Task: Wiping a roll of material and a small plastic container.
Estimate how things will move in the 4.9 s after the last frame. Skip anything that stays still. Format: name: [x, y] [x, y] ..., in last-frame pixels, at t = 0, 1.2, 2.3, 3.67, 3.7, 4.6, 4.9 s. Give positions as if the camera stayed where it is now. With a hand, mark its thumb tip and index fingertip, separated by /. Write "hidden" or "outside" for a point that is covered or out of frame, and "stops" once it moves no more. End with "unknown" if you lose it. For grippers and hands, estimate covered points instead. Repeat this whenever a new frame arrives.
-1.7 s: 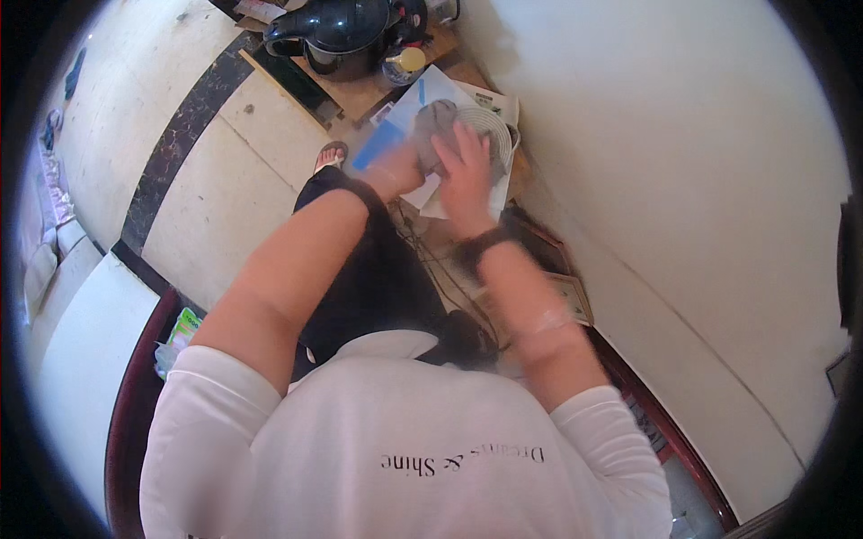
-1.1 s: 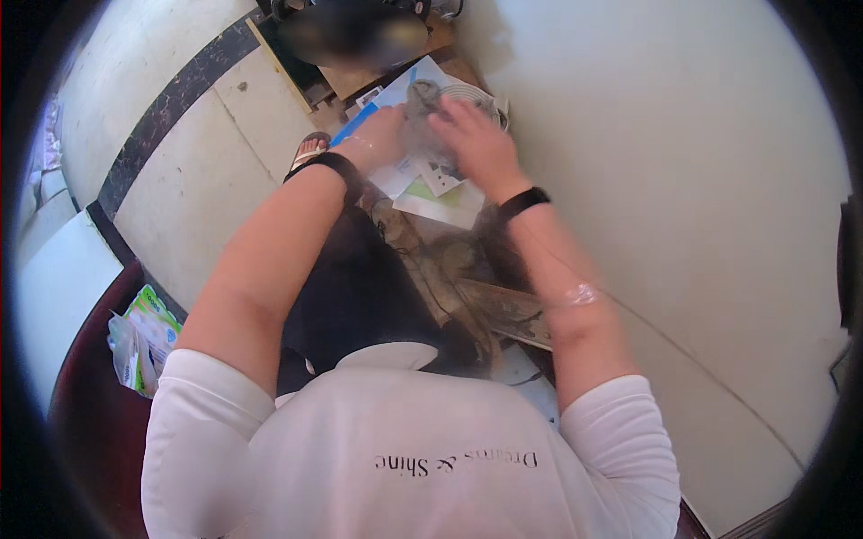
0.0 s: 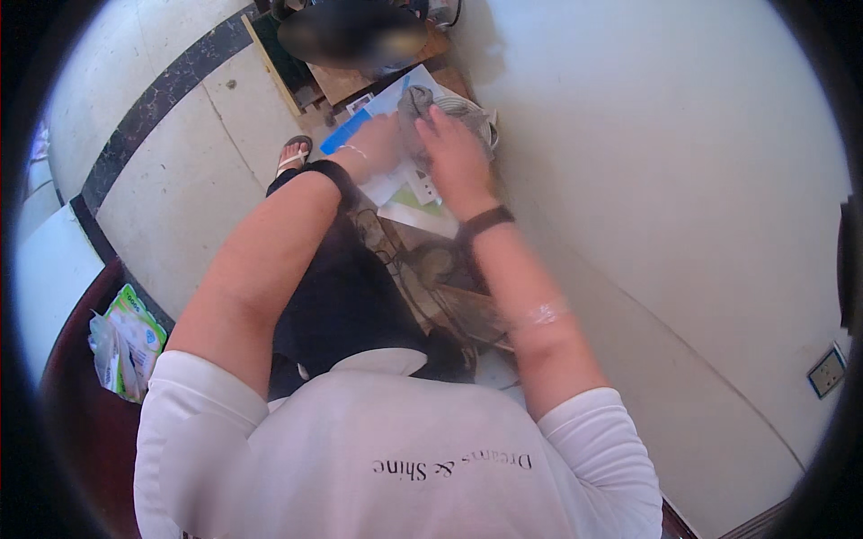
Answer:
gray cleaning cloth: [421, 115] [540, 115] [435, 117] [445, 152] [446, 150] [432, 162] [434, 164]
white round ribbed container with handle: [458, 119] [452, 136] [455, 133] [447, 133] stops
left hand: [394, 157]/[397, 125] [409, 115]/[400, 125] [397, 110]/[390, 123] stops
right hand: [433, 148]/[426, 126] [540, 132]/[562, 110] [419, 160]/[411, 134] [448, 187]/[434, 160] [443, 192]/[424, 168] [423, 197]/[413, 171] [429, 203]/[407, 190]

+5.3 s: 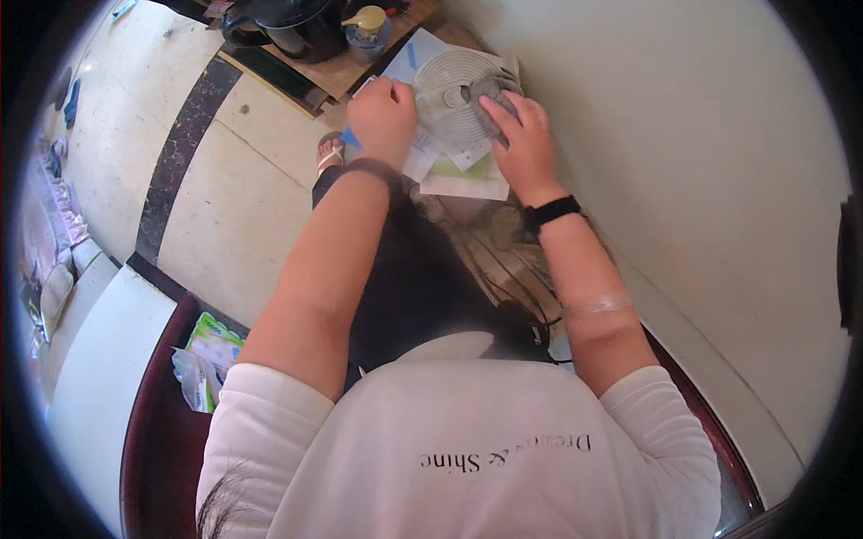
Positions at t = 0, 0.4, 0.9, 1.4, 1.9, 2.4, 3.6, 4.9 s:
gray cleaning cloth: [494, 102] [493, 97] [486, 86] [467, 90] [480, 91] [483, 100] [477, 84] [478, 65]
white round ribbed container with handle: [461, 97] [467, 99] [465, 98] [468, 93] [466, 92] [471, 102] [465, 90] [451, 80]
left hand: [400, 84]/[394, 98] [406, 86]/[402, 100] [406, 85]/[402, 99] [413, 85]/[406, 100] [433, 103]/[428, 96] [500, 338]/[500, 333] [399, 159]/[401, 126] [381, 129]/[384, 104]
right hand: [495, 139]/[483, 104] [498, 142]/[473, 117] [486, 131]/[462, 102] [467, 125]/[452, 89] [477, 129]/[460, 92] [477, 137]/[464, 96] [471, 127]/[453, 88] [450, 100]/[441, 77]

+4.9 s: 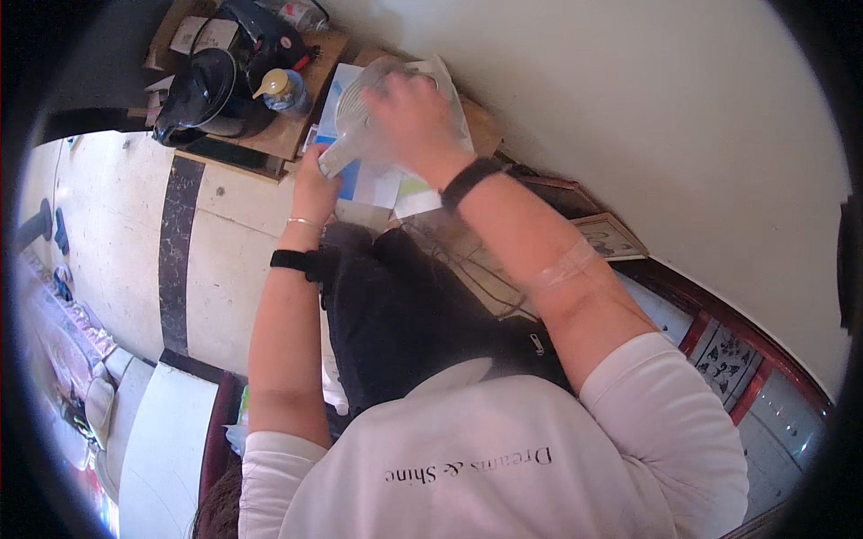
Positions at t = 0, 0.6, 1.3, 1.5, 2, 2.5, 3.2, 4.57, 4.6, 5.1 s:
gray cleaning cloth: [392, 81] [418, 86] [397, 79] [400, 82] [401, 88] [394, 128] [380, 120] [403, 72] [403, 71] [402, 63]
left hand: [334, 173]/[328, 149] [330, 169]/[323, 147] [338, 169]/[327, 145] [335, 169]/[328, 148] [340, 164]/[331, 143] [339, 157]/[321, 141] [354, 164]/[340, 143] [490, 281]/[494, 284] [492, 280]/[495, 286] [486, 312]/[490, 330]
right hand: [380, 125]/[363, 106] [416, 122]/[395, 99] [407, 109]/[380, 89] [408, 121]/[377, 91] [415, 120]/[387, 101] [415, 159]/[392, 147] [398, 155]/[370, 135] [410, 106]/[392, 75] [410, 106]/[391, 75] [405, 91]/[389, 66]

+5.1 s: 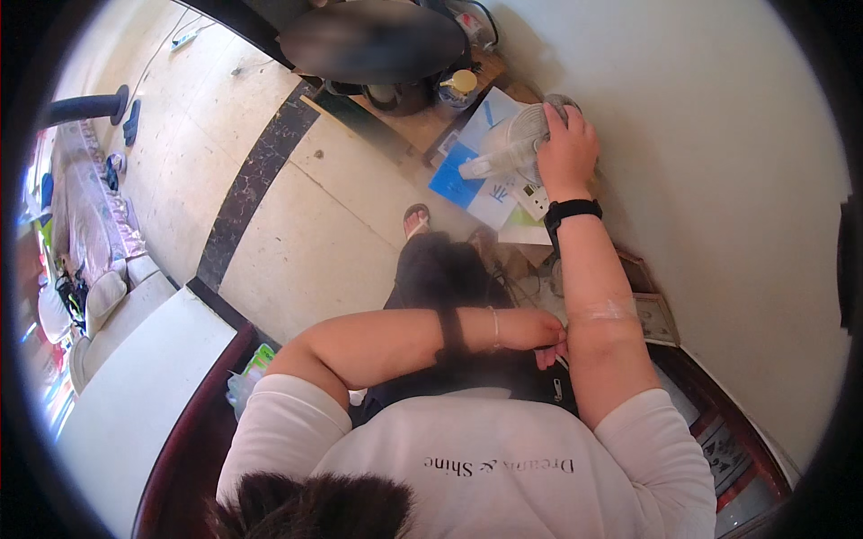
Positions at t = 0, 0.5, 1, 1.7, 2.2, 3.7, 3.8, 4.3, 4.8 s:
gray cleaning cloth: [557, 110] [555, 113] [558, 116] [553, 113] [576, 109] [591, 128] [558, 144] [565, 141] [560, 126]
white round ribbed container with handle: [531, 139] [530, 141] [536, 147] [542, 152] [548, 153] [561, 154] [557, 151] [549, 145] [536, 141]
left hand: [566, 338]/[562, 356] [576, 340]/[588, 326] [484, 196]/[476, 164] [493, 185]/[490, 166] [497, 185]/[493, 166] [509, 186]/[504, 170] [505, 183]/[501, 171] [499, 180]/[492, 162] [483, 181]/[477, 159]
right hand: [552, 134]/[546, 108] [547, 137]/[544, 111] [554, 150]/[547, 118] [551, 146]/[540, 124] [569, 144]/[552, 127] [590, 163]/[580, 132] [553, 175]/[538, 142] [564, 170]/[545, 149] [555, 161]/[544, 136]

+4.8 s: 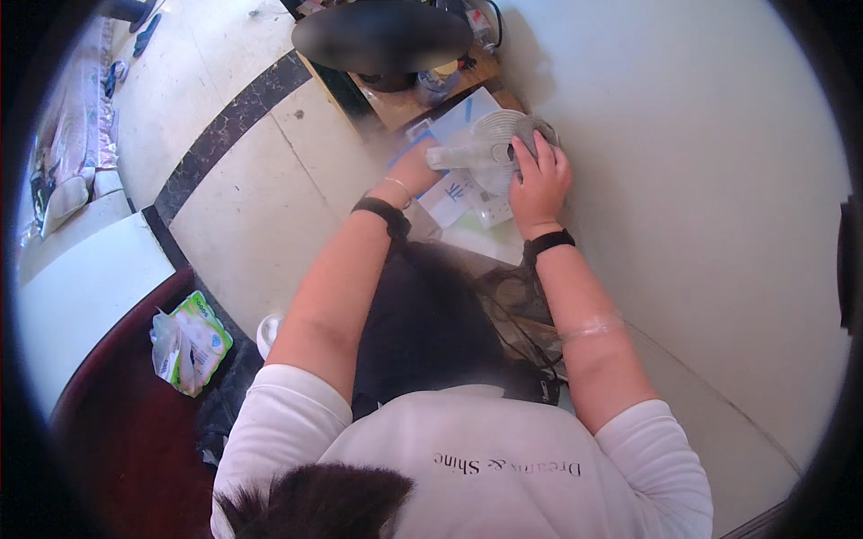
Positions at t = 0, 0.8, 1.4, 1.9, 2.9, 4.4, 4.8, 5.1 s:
gray cleaning cloth: [534, 137] [515, 149] [510, 167] [526, 134] [512, 176] [498, 154] stops
white round ribbed container with handle: [507, 150] [485, 139] [487, 141] [483, 141] [492, 145] stops
left hand: [442, 176]/[442, 152] [425, 164]/[424, 140] [469, 120]/[458, 105] [468, 116]/[455, 100] [469, 123]/[463, 103] outside outside outside
right hand: [519, 172]/[514, 143] [524, 186]/[503, 167] [501, 207]/[490, 179] [509, 168]/[514, 137] [504, 203]/[500, 176] [484, 183]/[487, 172] stops

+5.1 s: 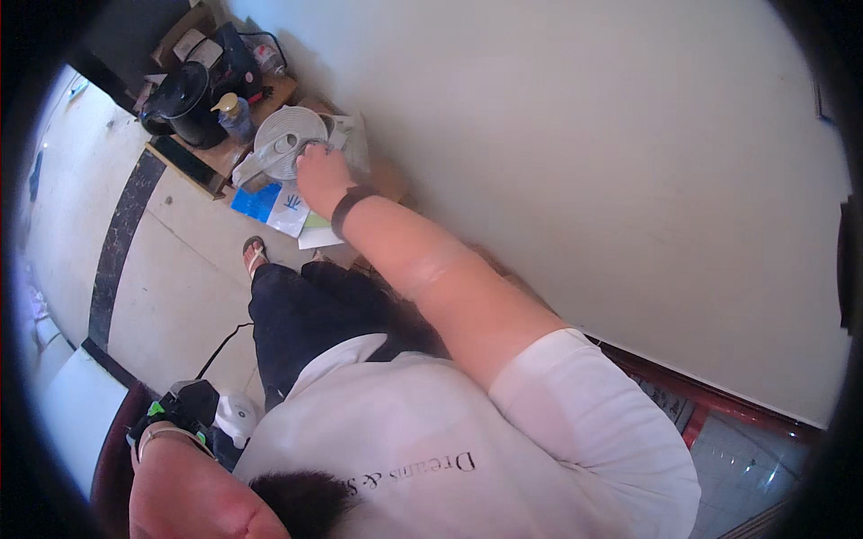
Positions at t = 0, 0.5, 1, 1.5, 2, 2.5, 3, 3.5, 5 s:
left hand: outside outside [326, 312]/[335, 293] [435, 318]/[450, 303] [454, 283]/[462, 274] [421, 303]/[426, 321] [401, 277]/[421, 269] [441, 275]/[451, 261] [385, 248]/[406, 249]
right hand: [310, 178]/[310, 166] [309, 177]/[310, 166] [312, 176]/[313, 168] [312, 173]/[312, 165] [310, 176]/[313, 166] [311, 171]/[311, 166] [315, 166]/[315, 162] [319, 166]/[317, 163] [332, 157]/[326, 156]

